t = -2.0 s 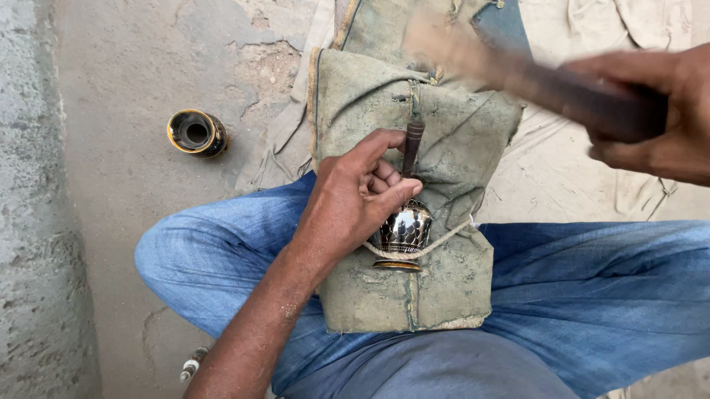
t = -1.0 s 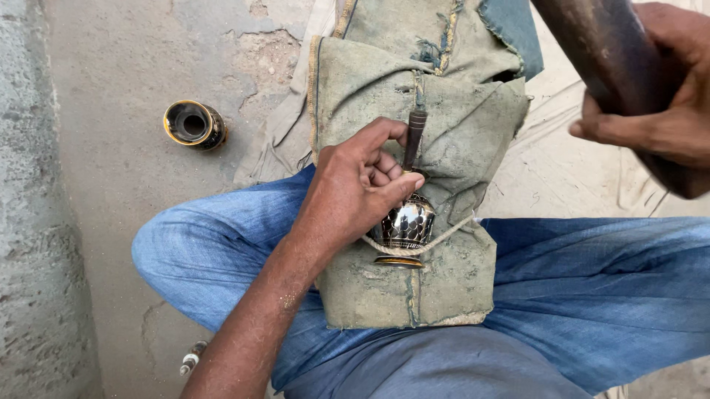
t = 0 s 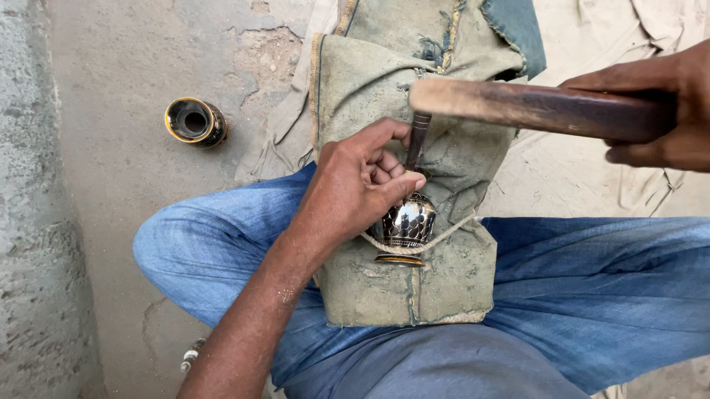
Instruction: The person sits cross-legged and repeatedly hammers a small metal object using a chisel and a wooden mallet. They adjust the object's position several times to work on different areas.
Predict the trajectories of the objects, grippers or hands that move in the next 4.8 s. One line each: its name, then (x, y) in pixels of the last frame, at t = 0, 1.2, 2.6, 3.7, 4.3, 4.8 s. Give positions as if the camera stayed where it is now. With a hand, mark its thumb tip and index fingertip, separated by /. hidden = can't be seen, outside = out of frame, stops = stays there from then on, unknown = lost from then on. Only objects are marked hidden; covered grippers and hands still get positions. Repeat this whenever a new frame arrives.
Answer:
left hand: (418, 181)/(413, 143) (419, 184)/(416, 144) (325, 178)/(306, 151) (429, 186)/(421, 158) (424, 214)/(414, 164) (428, 209)/(421, 158)
right hand: (596, 135)/(572, 78) (593, 134)/(582, 89) (584, 155)/(592, 109) (606, 159)/(614, 89) (598, 188)/(607, 158) (603, 191)/(604, 153)

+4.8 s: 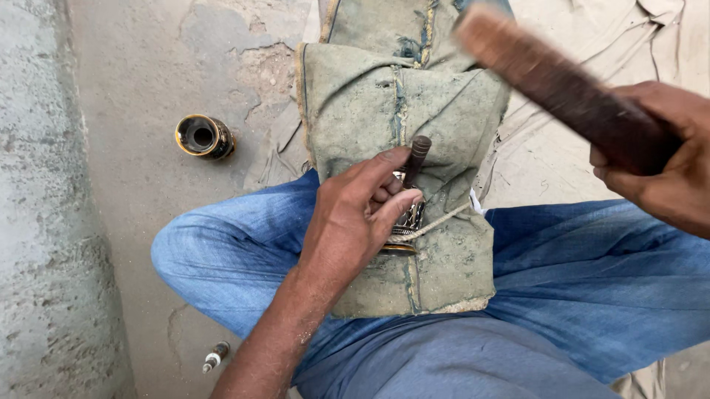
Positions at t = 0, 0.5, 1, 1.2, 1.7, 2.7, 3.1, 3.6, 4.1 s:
right hand: (602, 171)/(599, 132) (604, 176)/(575, 125) (590, 175)/(572, 130) (581, 173)/(573, 131) (596, 159)/(605, 118) (593, 166)/(586, 133) (590, 156)/(596, 120) (595, 139)/(614, 73) (589, 151)/(582, 117)

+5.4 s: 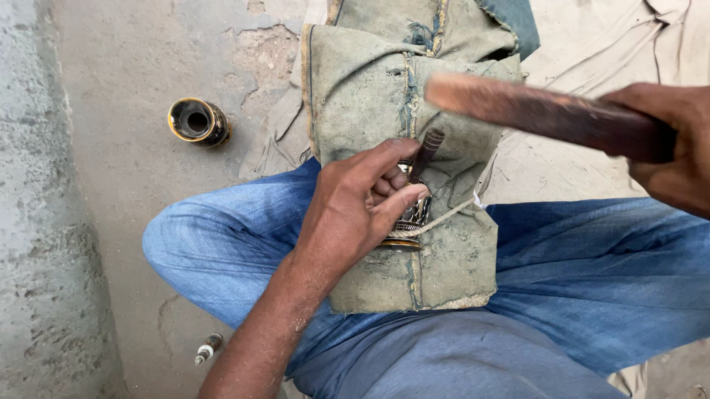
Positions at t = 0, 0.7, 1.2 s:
right hand: (624, 146)/(609, 109) (609, 168)/(612, 122) (596, 174)/(614, 140)

